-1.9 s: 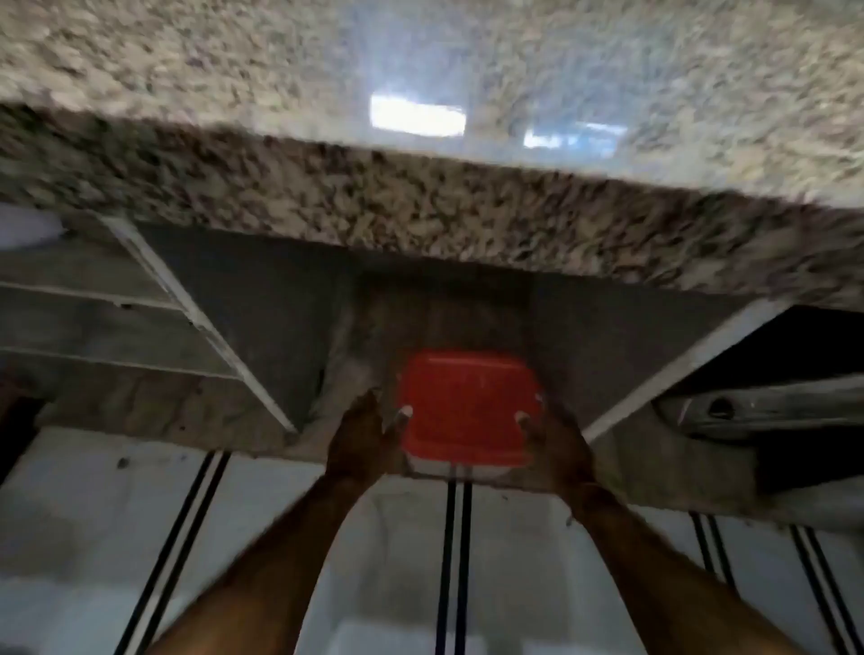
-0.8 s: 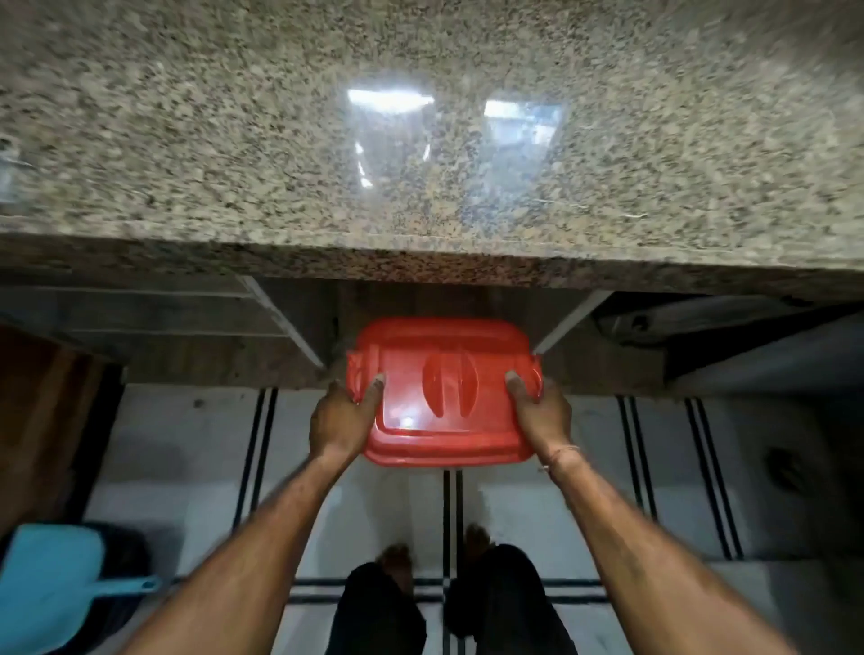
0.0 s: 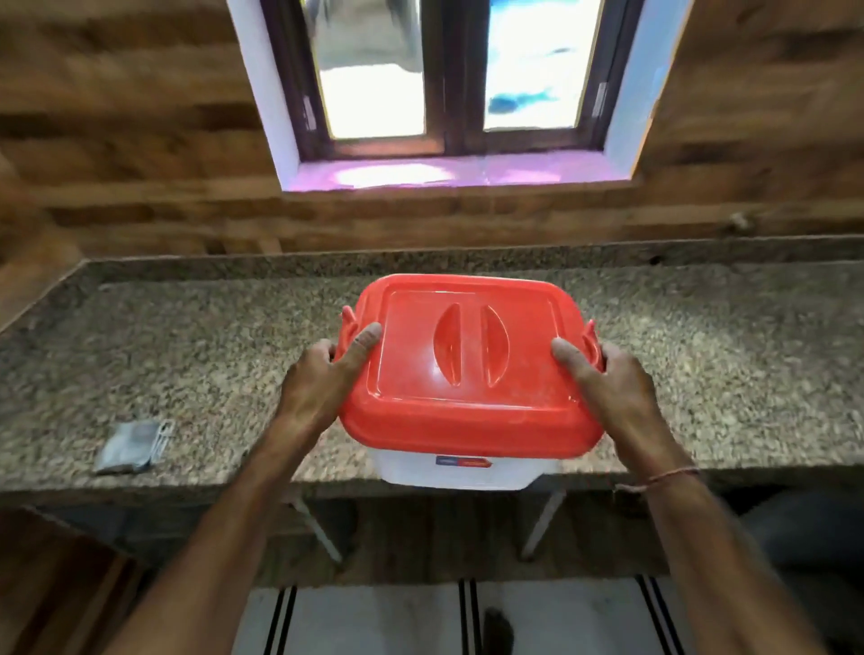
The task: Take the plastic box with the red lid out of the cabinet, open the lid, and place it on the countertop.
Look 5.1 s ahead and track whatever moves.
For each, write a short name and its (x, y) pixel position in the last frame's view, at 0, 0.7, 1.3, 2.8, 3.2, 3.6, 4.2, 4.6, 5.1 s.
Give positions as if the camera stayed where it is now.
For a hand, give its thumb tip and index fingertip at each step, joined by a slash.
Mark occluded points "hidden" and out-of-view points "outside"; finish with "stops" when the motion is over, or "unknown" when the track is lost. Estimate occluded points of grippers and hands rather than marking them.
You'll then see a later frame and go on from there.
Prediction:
red plastic lid: (470, 359) (466, 310) (447, 315) (511, 270) (626, 317) (598, 376) (586, 389) (579, 367) (579, 367)
translucent plastic box with red latches: (466, 439) (480, 337) (444, 319) stops
left hand: (374, 324)/(361, 361) (394, 268)/(403, 318) (394, 274)/(377, 283) (454, 218)/(407, 214) (574, 267)/(524, 252) (564, 286)/(519, 253) (561, 284)/(515, 253) (520, 276)/(478, 249) (236, 271)/(188, 253)
right hand: (555, 338)/(565, 351) (533, 280)/(544, 289) (526, 265)/(518, 307) (577, 235)/(585, 239) (703, 291)/(692, 297) (656, 341)/(657, 352) (644, 371)/(667, 366) (598, 311)/(613, 300) (308, 211)/(313, 203)

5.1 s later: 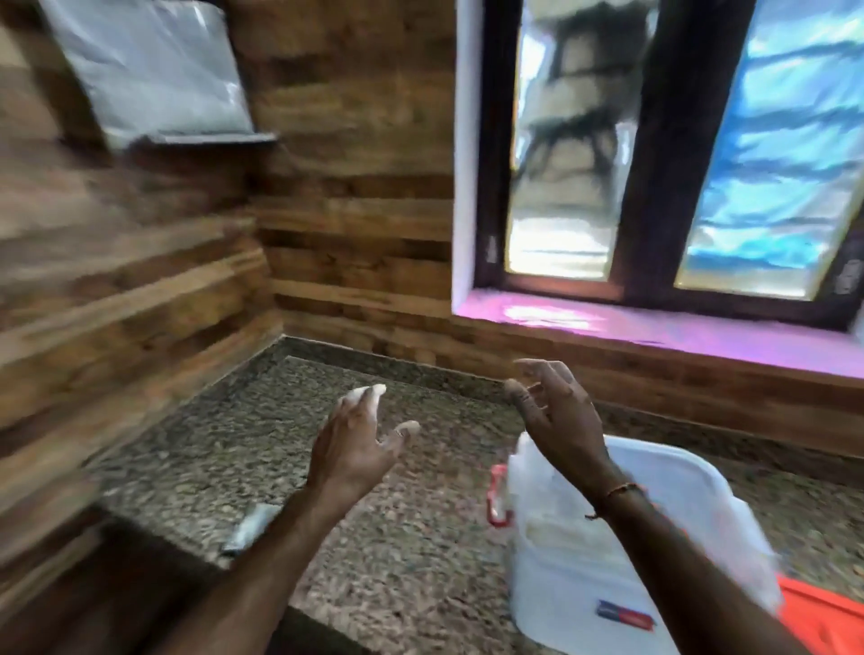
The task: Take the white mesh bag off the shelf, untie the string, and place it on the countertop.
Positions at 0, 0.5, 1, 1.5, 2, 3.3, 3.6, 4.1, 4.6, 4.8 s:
white mesh bag: (155, 70) (155, 70) (155, 70) (172, 98) (169, 82) (394, 503) (397, 499) (401, 481) (398, 486) (390, 497)
left hand: (420, 424)/(380, 388) (251, 277)/(224, 249) (131, 59)/(94, 19) (104, 10)/outside outside (347, 479)/(322, 487) (332, 477)/(308, 490) (320, 449)/(323, 442) (333, 479)/(318, 488) (323, 497)/(303, 504)
right hand: (507, 383)/(510, 369) (322, 249)/(329, 242) (218, 88)/(231, 94) (179, 32)/outside (210, 5)/(218, 10) (445, 439)/(462, 448) (450, 437)/(463, 446) (299, 478)/(309, 479) (322, 460)/(334, 475) (387, 440)/(390, 461)

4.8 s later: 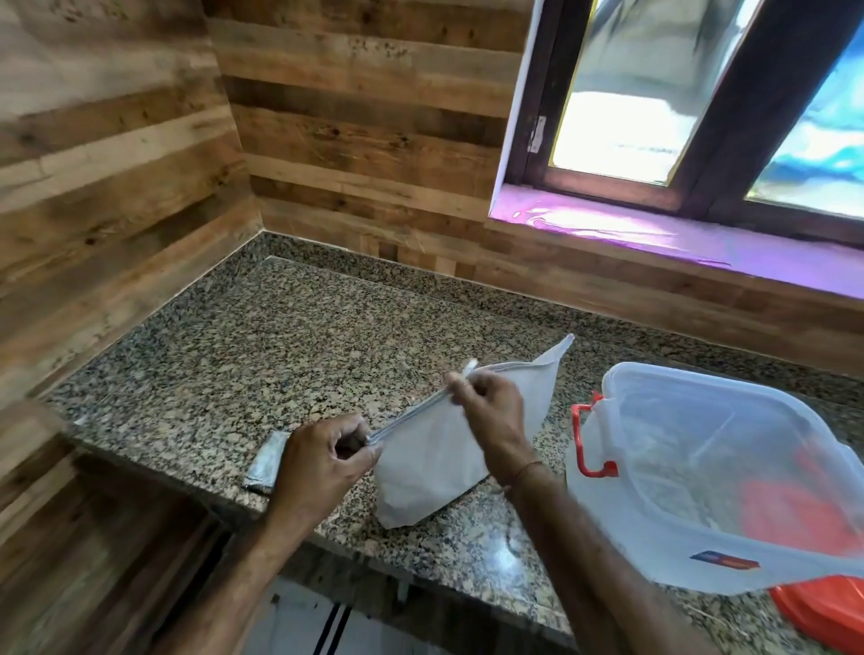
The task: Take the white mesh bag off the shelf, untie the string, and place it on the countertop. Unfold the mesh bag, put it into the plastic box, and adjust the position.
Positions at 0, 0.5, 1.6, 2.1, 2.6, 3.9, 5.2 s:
white mesh bag: (456, 439) (473, 446) (478, 439) (463, 438) (448, 450) (445, 476) (456, 501)
left hand: (380, 444)/(361, 456) (479, 401)/(461, 392) (390, 435)/(376, 425) (342, 417)/(339, 425) (342, 437)/(338, 454) (352, 448)/(361, 455) (388, 472)/(357, 503)
right hand: (448, 375)/(452, 398) (519, 356)/(524, 383) (575, 354)/(566, 360) (553, 382)/(551, 405) (557, 415)/(550, 430) (540, 458)/(540, 437) (535, 453)/(533, 465)

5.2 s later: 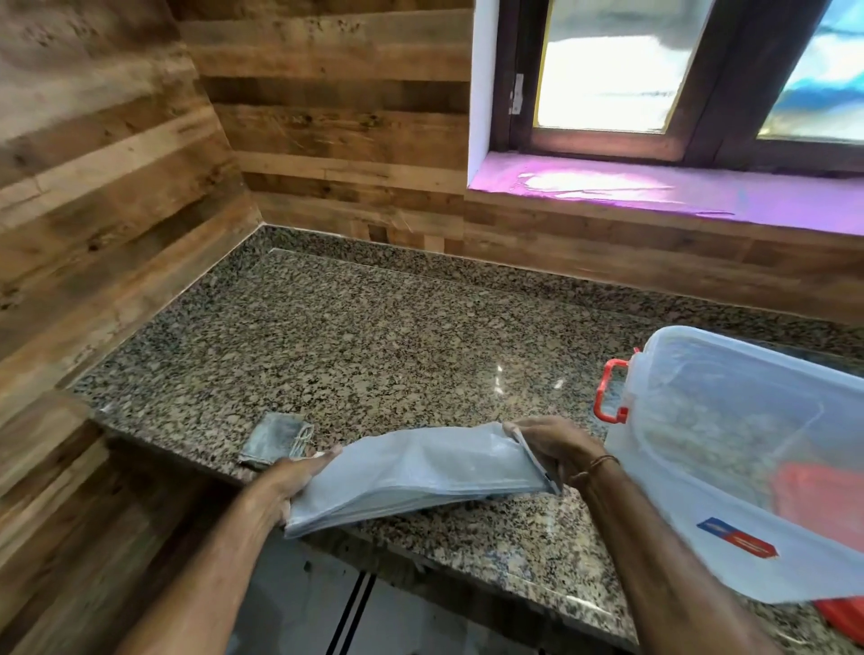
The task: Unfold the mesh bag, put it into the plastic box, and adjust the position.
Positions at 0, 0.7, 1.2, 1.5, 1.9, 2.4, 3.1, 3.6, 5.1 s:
white mesh bag: (421, 473) (405, 450) (406, 456) (409, 460) (406, 439) (541, 276) (800, 379) (790, 392) (794, 395)
left hand: (349, 446)/(333, 476) (309, 411)/(325, 413) (334, 402)/(343, 440) (344, 420)/(354, 434) (347, 407)/(351, 408) (458, 227)/(457, 230) (736, 363)/(695, 331) (733, 365)/(666, 312) (717, 336)/(698, 315)
right hand: (502, 426)/(504, 437) (506, 417)/(497, 407) (483, 396)/(492, 427) (465, 431)/(476, 443) (471, 417)/(477, 421) (655, 244)/(649, 240) outside outside outside

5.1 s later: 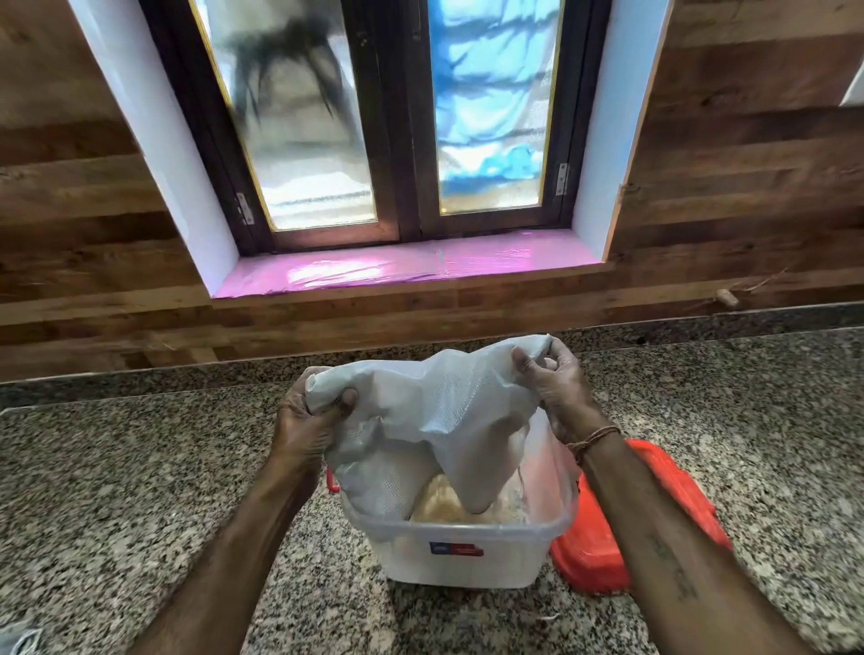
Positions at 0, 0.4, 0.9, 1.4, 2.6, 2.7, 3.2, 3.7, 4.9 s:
white mesh bag: (432, 421) (445, 423) (450, 431) (462, 430) (449, 425) (452, 430) (450, 437) (448, 439) (443, 423)
left hand: (359, 394)/(349, 379) (360, 406)/(351, 387) (367, 407)/(353, 392) (494, 356)/(474, 349) (445, 341)/(436, 356) (451, 345)/(439, 362) (484, 361)/(465, 370) (463, 375)/(433, 381) (401, 362)/(377, 297)
right hand: (511, 346)/(525, 352) (547, 350)/(560, 340) (550, 351)/(554, 351) (524, 340)/(527, 339) (508, 333)/(522, 334) (512, 340)/(524, 348) (490, 374)/(484, 323) (491, 371)/(483, 380) (445, 350)/(462, 360)

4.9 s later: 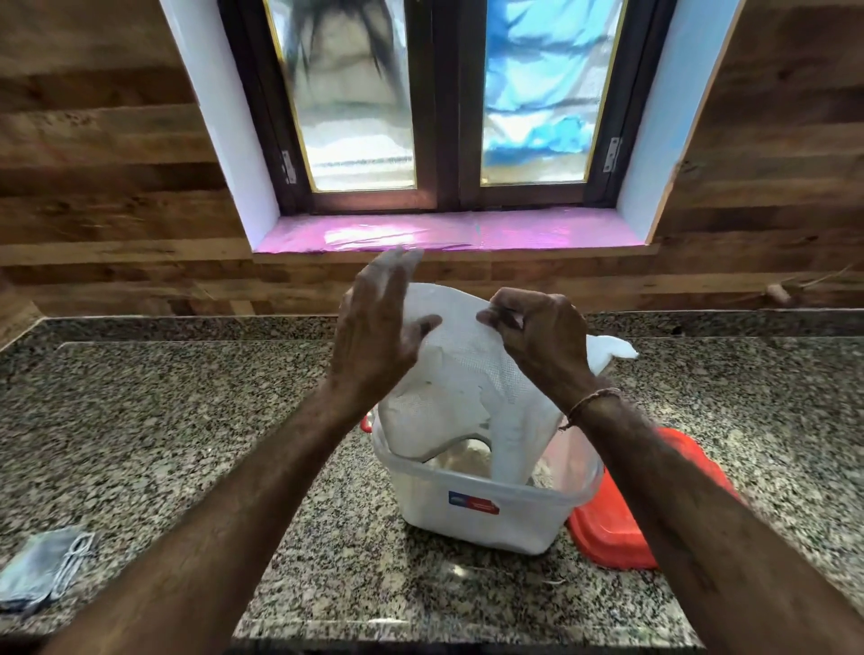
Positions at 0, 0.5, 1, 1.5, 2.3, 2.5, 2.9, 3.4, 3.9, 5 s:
white mesh bag: (470, 381) (469, 401) (470, 388) (466, 387) (479, 369) (479, 372) (481, 370) (488, 380) (482, 379) (487, 368)
left hand: (434, 318)/(415, 252) (454, 347)/(445, 309) (433, 320)/(406, 314) (385, 307)/(394, 310) (438, 350)/(408, 312) (436, 364)/(410, 335) (432, 395)/(424, 373) (434, 328)/(431, 320) (398, 338)/(395, 336) (398, 335)/(386, 348)
right hand: (478, 310)/(494, 322) (467, 330)/(477, 339) (482, 316)/(499, 324) (486, 327)/(514, 331) (511, 311)/(537, 324) (513, 314)/(542, 327) (519, 306)/(550, 316) (520, 316)/(548, 322) (583, 330)/(600, 342) (591, 370)/(597, 369)

